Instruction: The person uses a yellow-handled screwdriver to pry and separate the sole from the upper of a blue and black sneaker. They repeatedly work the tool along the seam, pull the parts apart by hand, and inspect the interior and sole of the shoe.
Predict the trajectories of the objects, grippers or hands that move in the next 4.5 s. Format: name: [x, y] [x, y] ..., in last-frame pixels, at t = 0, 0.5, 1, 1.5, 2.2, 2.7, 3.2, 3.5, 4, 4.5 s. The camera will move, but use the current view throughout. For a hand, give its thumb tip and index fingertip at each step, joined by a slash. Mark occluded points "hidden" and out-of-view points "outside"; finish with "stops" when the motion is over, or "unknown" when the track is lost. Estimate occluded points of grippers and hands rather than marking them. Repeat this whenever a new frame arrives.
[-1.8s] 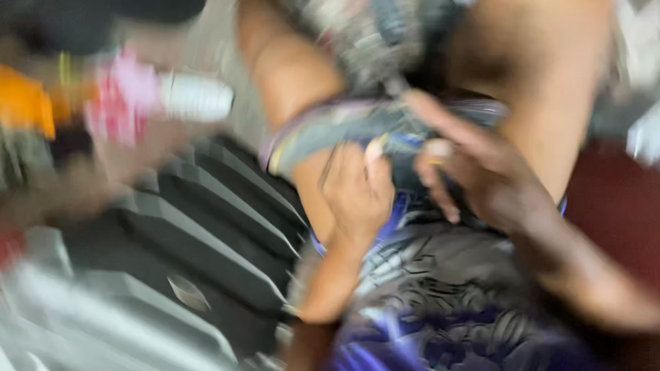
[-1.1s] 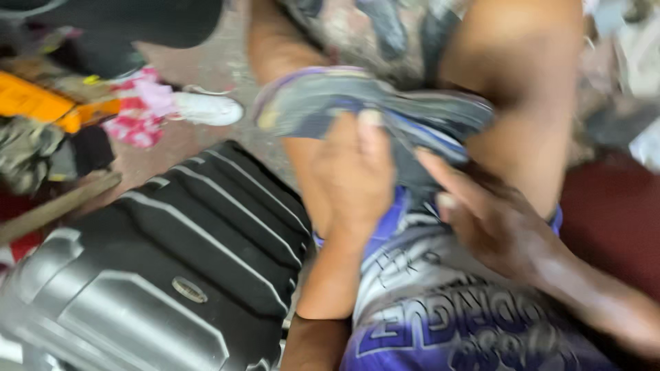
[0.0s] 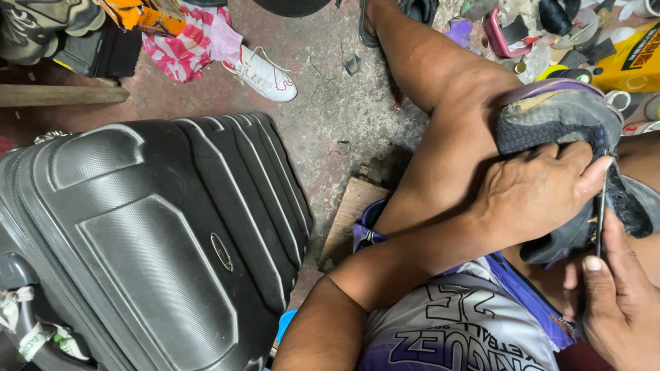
blue and black sneaker: [583, 160] [579, 160] [578, 161] [557, 169] [552, 174] [542, 171] [547, 174] [545, 177] [514, 175] [553, 122]
yellow and black screwdriver: [599, 247] [596, 247] [592, 246] [569, 248] [537, 227] [529, 213] [614, 261] [607, 153] [577, 174] [590, 160]
left hand: [605, 168]/[571, 167] [606, 172]/[568, 169] [605, 171]/[565, 169] [581, 172]/[555, 174] [551, 159]/[523, 171] [544, 155]/[517, 170] [551, 152]/[517, 167] [548, 183]/[499, 181] [514, 148]/[491, 151] [567, 214]/[631, 181]
right hand: [589, 265]/[601, 213] [586, 264]/[602, 213] [581, 263]/[598, 215] [558, 264]/[578, 218] [544, 255]/[548, 203] [523, 237]/[538, 189] [590, 244]/[611, 214] [567, 194]/[616, 168] [550, 199]/[566, 181] [552, 184]/[575, 143]

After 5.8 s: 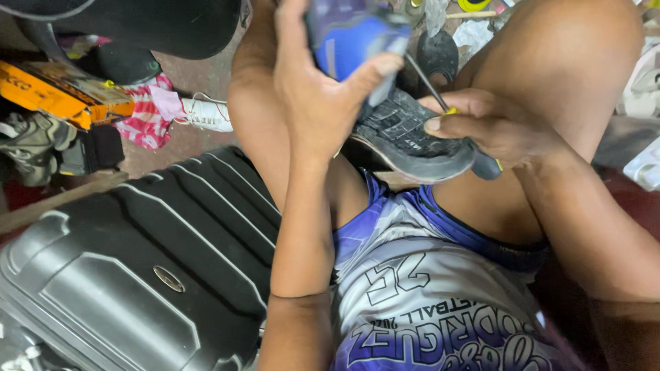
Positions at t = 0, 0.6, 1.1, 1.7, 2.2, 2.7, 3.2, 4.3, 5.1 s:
blue and black sneaker: [376, 82] [428, 98] [382, 53] [360, 47] [347, 49] [357, 47] [348, 50] [313, 68] [321, 95]
yellow and black screwdriver: [445, 108] [518, 162] [486, 63] [440, 83] [447, 74] [443, 74] [442, 78] [421, 219] [362, 114]
left hand: [385, 59]/outside [381, 139]/[383, 79] [357, 75]/[395, 58] [381, 71]/[367, 37] [378, 61]/[367, 42] [399, 69]/[380, 50] [375, 60]/[365, 51] [341, 84]/[290, 69] [331, 92]/[309, 110]
right hand: [427, 130]/[405, 125] [484, 82]/[440, 98] [495, 36]/[441, 64] [393, 110]/[402, 52] [413, 80]/[415, 46] [414, 78]/[422, 39] [419, 75]/[413, 40] [427, 249]/[401, 220] [360, 122]/[359, 105]

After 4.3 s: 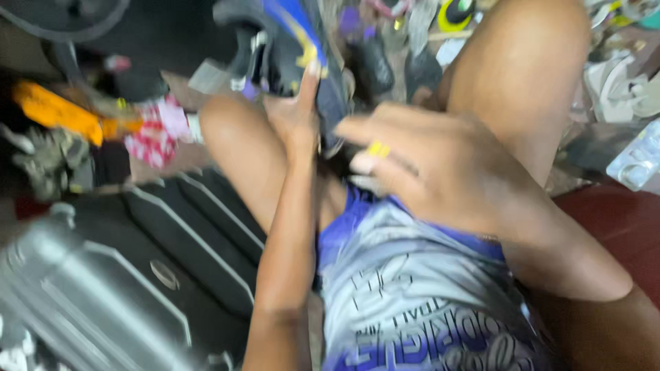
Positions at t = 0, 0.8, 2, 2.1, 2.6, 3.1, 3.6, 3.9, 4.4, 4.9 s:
blue and black sneaker: [289, 57] [307, 97] [320, 105] [320, 105] [320, 107] [323, 105] [324, 109] [323, 110] [324, 110] [326, 115]
yellow and black screwdriver: [373, 148] [342, 105] [352, 137] [352, 137] [351, 137] [352, 131] [352, 135] [353, 134] [353, 129] [354, 128]
left hand: [313, 67]/[269, 60] [315, 93]/[297, 112] [328, 100]/[318, 125] [329, 101]/[317, 130] [331, 100]/[322, 128] [339, 99]/[325, 125] [340, 104]/[326, 132] [340, 107]/[320, 136] [339, 108]/[314, 138] [342, 112]/[313, 140]
right hand: [382, 176]/[355, 149] [340, 111]/[339, 97] [354, 139]/[356, 125] [353, 140]/[355, 125] [351, 138]/[355, 124] [352, 135]/[355, 120] [354, 137]/[356, 120] [355, 139]/[356, 118] [355, 126]/[355, 110] [356, 129]/[356, 113]

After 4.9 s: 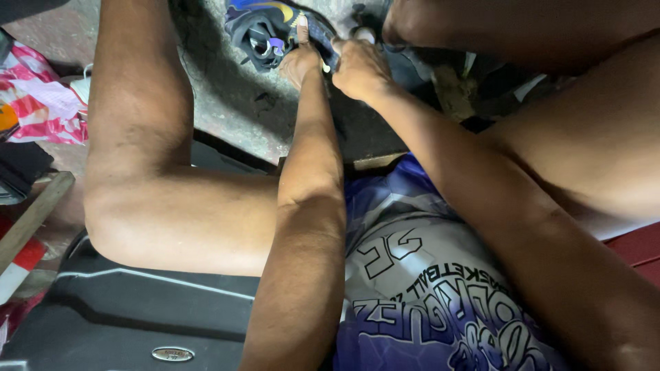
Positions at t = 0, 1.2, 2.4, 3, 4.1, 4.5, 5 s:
left hand: [304, 21]/[277, 72] [300, 15]/[285, 67] [298, 23]/[300, 61] [289, 16]/[282, 60] [295, 20]/[286, 61] stops
right hand: [341, 64]/[333, 36] [340, 67]/[335, 39] [341, 55]/[332, 29] [337, 47]/[328, 25] [341, 59]/[332, 37] [338, 52]/[331, 32] [334, 46]/[328, 35]

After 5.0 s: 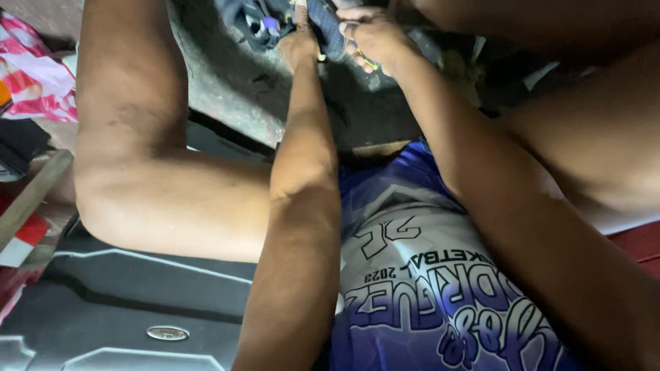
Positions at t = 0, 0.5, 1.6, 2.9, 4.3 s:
blue and black sneaker: [284, 19] [291, 13] [290, 34] [297, 28] [295, 25]
yellow and black screwdriver: [357, 49] [340, 52] [340, 38] [374, 24] [354, 46]
left hand: [300, 5]/[296, 47] outside/[241, 8] [289, 17]/[275, 11] [295, 7]/[282, 20] [297, 7]/[284, 18]
right hand: [340, 31]/[335, 20] [345, 52]/[342, 25] [339, 42]/[337, 33] [370, 26]/[350, 11] [346, 30]/[337, 24]

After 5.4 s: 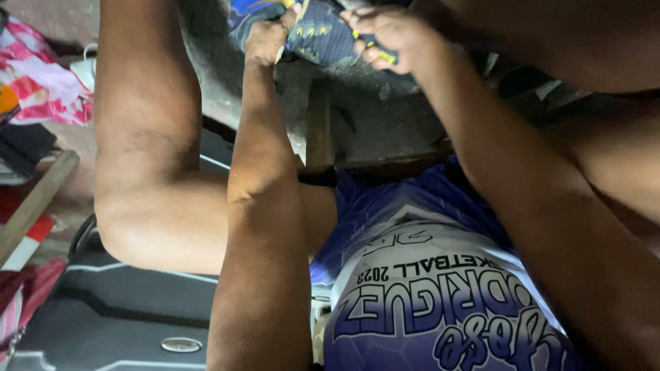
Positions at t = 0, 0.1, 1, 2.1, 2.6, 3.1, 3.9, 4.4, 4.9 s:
blue and black sneaker: [296, 26] [297, 22] [301, 25] [309, 18] [303, 13] [299, 27] [308, 18] [295, 16] [301, 21]
yellow and black screwdriver: [363, 37] [372, 33] [383, 6] outside outside [359, 44] [364, 29] [367, 31] [365, 23]
left hand: [296, 7]/[284, 20] [296, 5]/[291, 10] [297, 10]/[286, 23] [306, 7]/[299, 5] outside [298, 7]/[285, 22] outside/[289, 5] [299, 0]/[285, 1] [309, 3]/[294, 3]
right hand: [352, 23]/[343, 25] [358, 17]/[349, 17] [372, 6]/[375, 18] [409, 10]/[392, 5] outside [360, 44]/[347, 21] [360, 24]/[362, 16] [364, 38]/[354, 17] [360, 28]/[348, 11]

